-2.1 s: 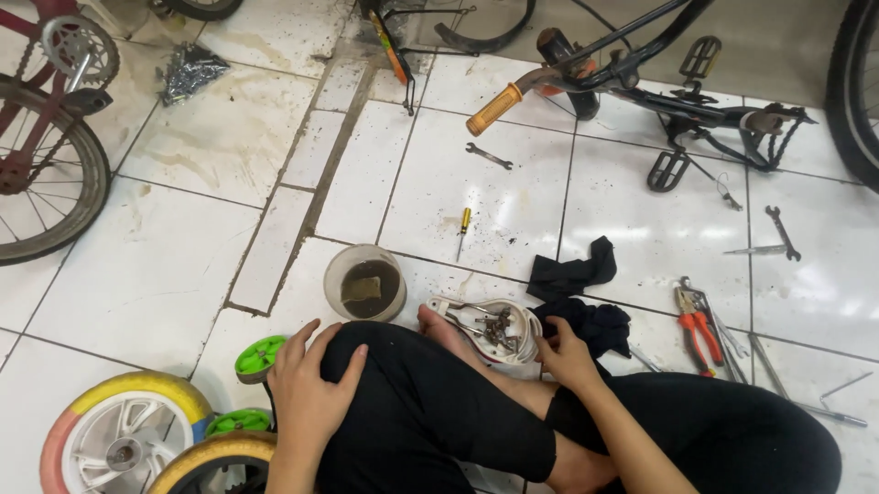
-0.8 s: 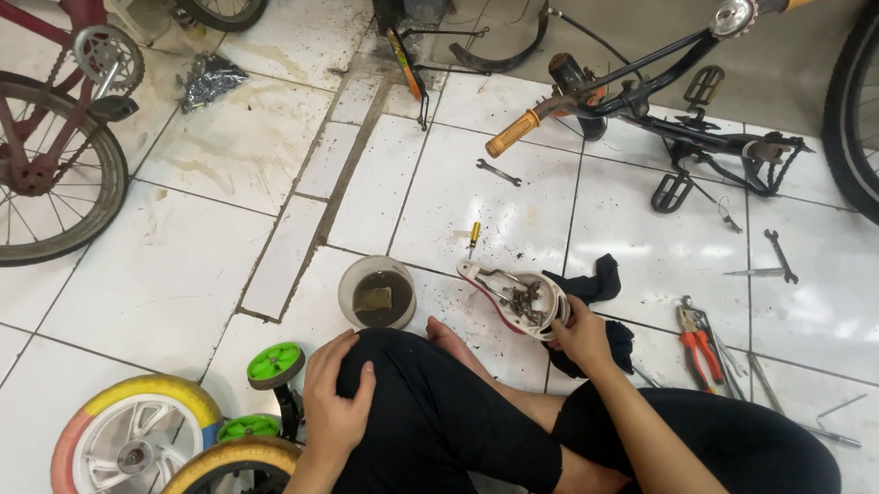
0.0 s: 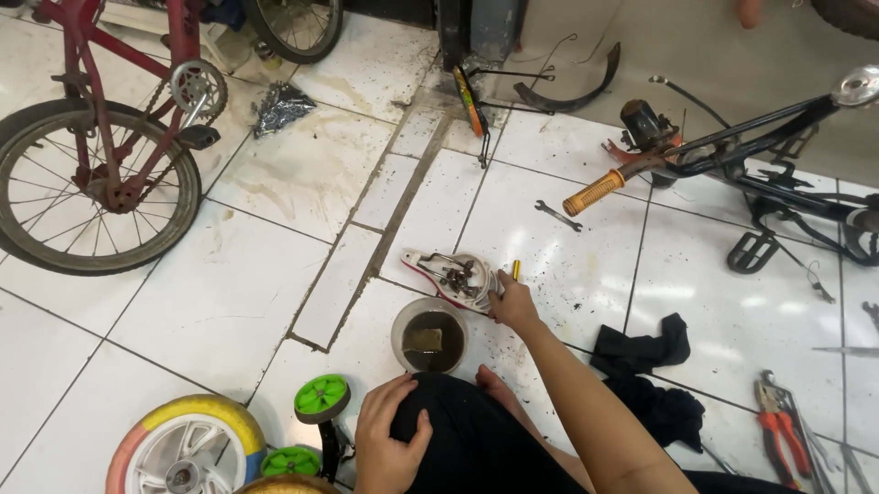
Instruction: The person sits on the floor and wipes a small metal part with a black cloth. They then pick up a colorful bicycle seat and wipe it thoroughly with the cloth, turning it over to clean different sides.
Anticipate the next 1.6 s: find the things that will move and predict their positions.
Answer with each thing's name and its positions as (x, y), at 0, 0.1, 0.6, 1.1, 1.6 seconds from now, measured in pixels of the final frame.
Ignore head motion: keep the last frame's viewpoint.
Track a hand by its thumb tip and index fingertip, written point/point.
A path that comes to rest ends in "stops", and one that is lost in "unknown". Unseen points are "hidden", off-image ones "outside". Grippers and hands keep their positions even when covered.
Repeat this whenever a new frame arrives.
left hand: (424, 417)/(415, 386) (423, 416)/(415, 385) (419, 419)/(401, 388) (480, 441)/(468, 418) (517, 314)/(508, 290)
right hand: (493, 295)/(501, 275) (493, 288)/(506, 273) (584, 422)/(580, 408) (620, 424)/(613, 395) (591, 382)/(585, 366)

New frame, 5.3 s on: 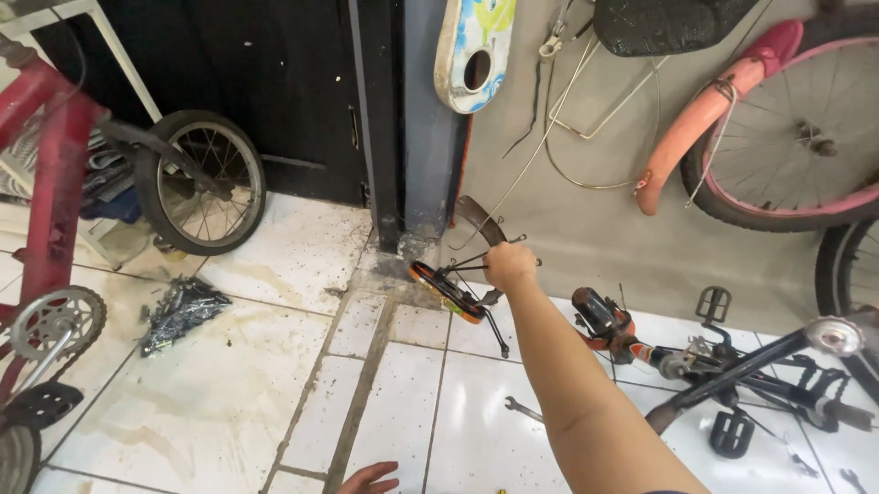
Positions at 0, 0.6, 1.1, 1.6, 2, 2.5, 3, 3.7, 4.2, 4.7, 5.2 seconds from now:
colorful padded bicycle seat with metal struts: (446, 291) (425, 318) (419, 362) (420, 394) (378, 414) (337, 445) outside outside outside outside outside
curved black fender with wire stays: (489, 233) (506, 270) (509, 318) (541, 340) (516, 324) (497, 366) outside outside outside outside outside
left hand: outside/(388, 470) (398, 487)/(404, 459) (412, 443)/(398, 409) (444, 389)/(442, 396) (406, 414)/(407, 423) (381, 446)/(379, 450) outside outside outside outside outside
right hand: (497, 268)/(500, 269) (491, 295)/(501, 305) (496, 347)/(511, 356) (484, 406)/(495, 398) (530, 348)/(513, 336) (580, 411)/(579, 372) outside/(782, 437) outside outside outside outside/(671, 480)

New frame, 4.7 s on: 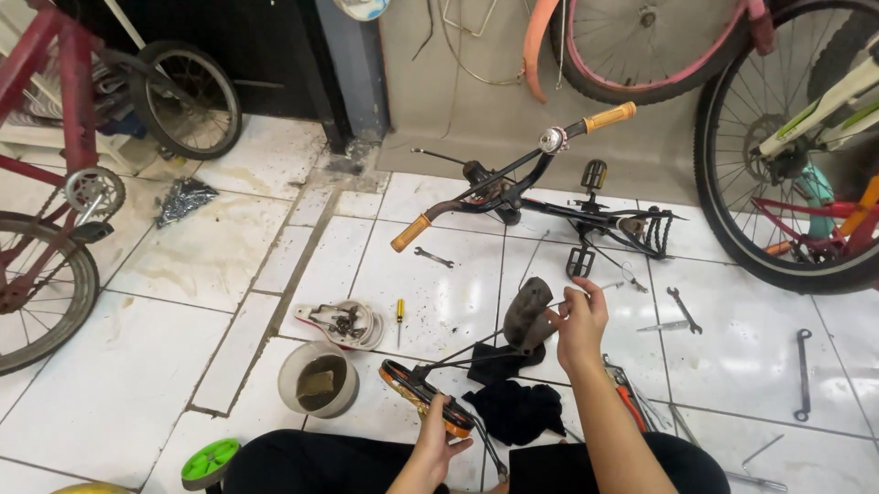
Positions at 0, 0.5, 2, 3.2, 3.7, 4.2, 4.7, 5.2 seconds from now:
colorful padded bicycle seat with metal struts: (426, 398) (416, 386) (416, 362) (522, 368) (460, 365) (443, 369) (442, 375) (465, 362)
curved black fender with wire stays: (527, 316) (497, 310) (490, 301) stops
black wiping cloth: (516, 410) (516, 410) (560, 384) (512, 329) (512, 329) (530, 368) (521, 307) (514, 316)
left hand: (443, 397)/(455, 406) (430, 381)/(444, 393) (451, 392)/(383, 367) (466, 384)/(443, 351) (396, 352)/(414, 368) (391, 360)/(408, 364) (398, 358)/(397, 362) (382, 353)/(404, 355)
right hand: (572, 292)/(574, 278) (503, 261)/(501, 249) (562, 370)/(570, 356) (565, 374)/(540, 370) (548, 365)/(557, 353) (539, 391)/(543, 367) (611, 335)/(602, 334) (643, 353)/(636, 352)

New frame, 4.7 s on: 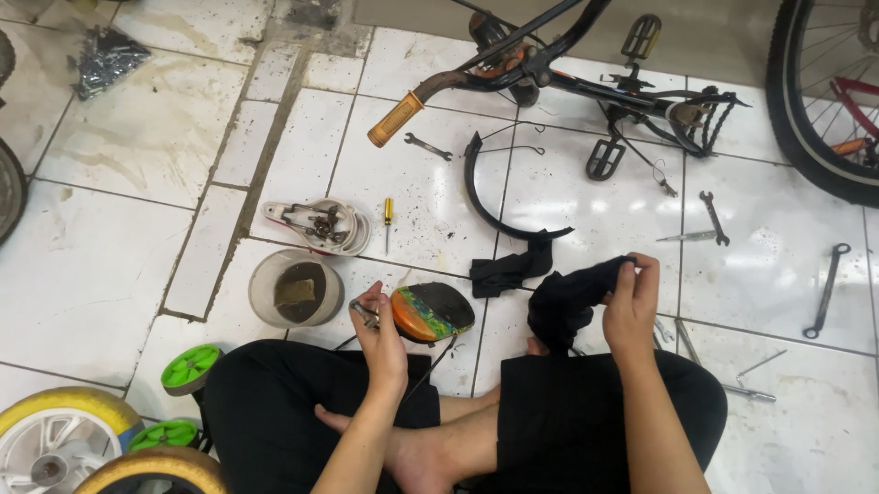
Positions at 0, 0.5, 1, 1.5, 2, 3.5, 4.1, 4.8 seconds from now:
colorful padded bicycle seat with metal struts: (433, 312) (460, 299) (457, 319) (450, 321) (447, 321) (451, 328) (468, 327) (471, 288)
black wiping cloth: (570, 302) (564, 333) (476, 407) (499, 341) (524, 351) (485, 416) (486, 388) (540, 386)
left hand: (380, 295)/(379, 298) (360, 292)/(387, 292) (401, 297)/(420, 314) (386, 310)/(408, 332) (381, 306)/(399, 327) (397, 308)/(418, 331) (429, 307)/(410, 306) (396, 242)/(414, 247)
right hand: (635, 265)/(622, 262) (679, 292)/(668, 290) (523, 308)/(513, 302) (477, 301)/(495, 285) (463, 314)/(473, 288) (448, 335)/(439, 316) (505, 314)/(509, 298) (601, 296)/(593, 265)

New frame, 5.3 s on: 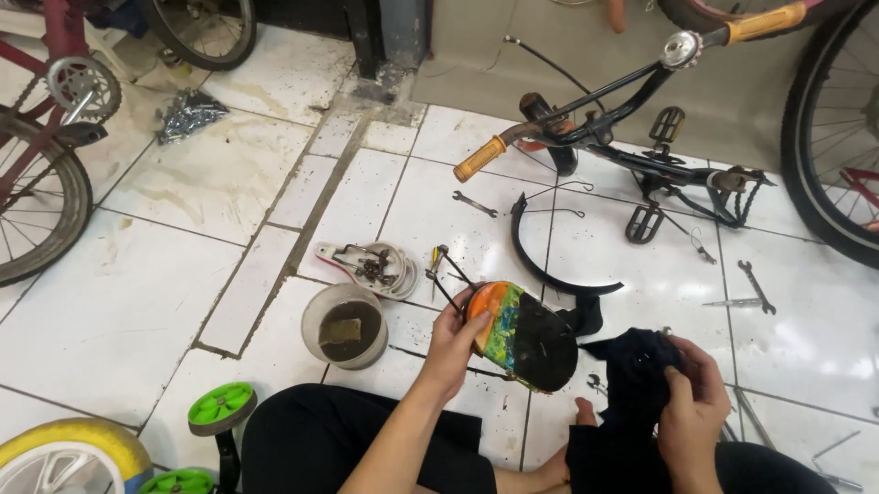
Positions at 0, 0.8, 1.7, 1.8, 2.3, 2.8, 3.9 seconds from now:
colorful padded bicycle seat with metal struts: (522, 336) (517, 342) (491, 328) (495, 329) (493, 326) (498, 327) (540, 345)
black wiping cloth: (637, 373) (572, 350) (538, 329) (561, 328) (531, 327) (529, 335) (567, 358)
left hand: (486, 316)/(485, 287) (484, 303)/(487, 294) (456, 298)/(465, 295) (456, 300)/(466, 297) (463, 295)/(468, 293) (468, 301)/(477, 298) (536, 357)/(506, 306)
right hand: (671, 379)/(672, 342) (605, 295)/(608, 290) (509, 342)/(495, 322) (545, 330)/(530, 310) (518, 339)/(507, 323) (533, 334)/(522, 316) (583, 305)/(565, 327)

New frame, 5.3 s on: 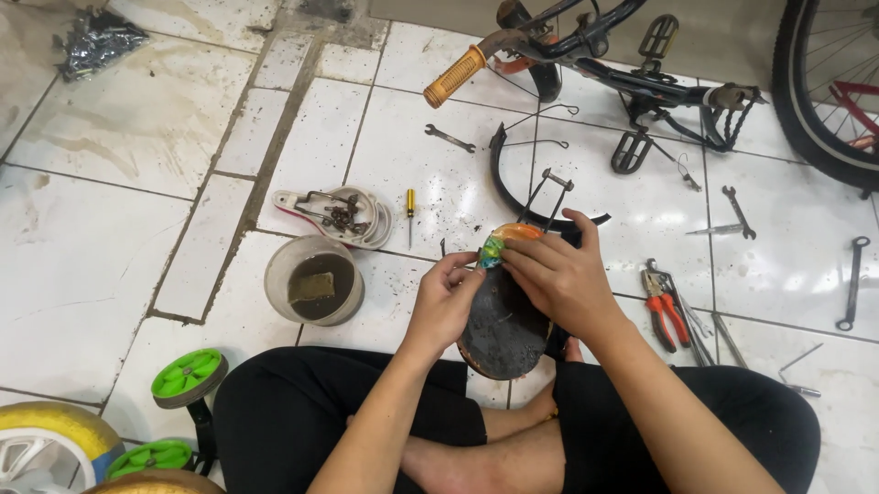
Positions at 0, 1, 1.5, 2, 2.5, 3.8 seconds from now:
colorful padded bicycle seat with metal struts: (507, 305) (505, 300) (494, 313) (485, 301) (488, 312) (486, 339)
black wiping cloth: (556, 338) (556, 338) (556, 338) (553, 298) (530, 283) (589, 227)
left hand: (481, 273)/(479, 256) (479, 267)/(470, 250) (496, 276)/(480, 268) (476, 267)/(470, 262) (463, 264)/(473, 274) (490, 278)/(484, 287)
right hand: (504, 258)/(502, 254) (536, 243)/(533, 247) (536, 255)/(525, 252) (548, 294)/(548, 276) (492, 283)/(483, 263) (605, 219)/(575, 216)

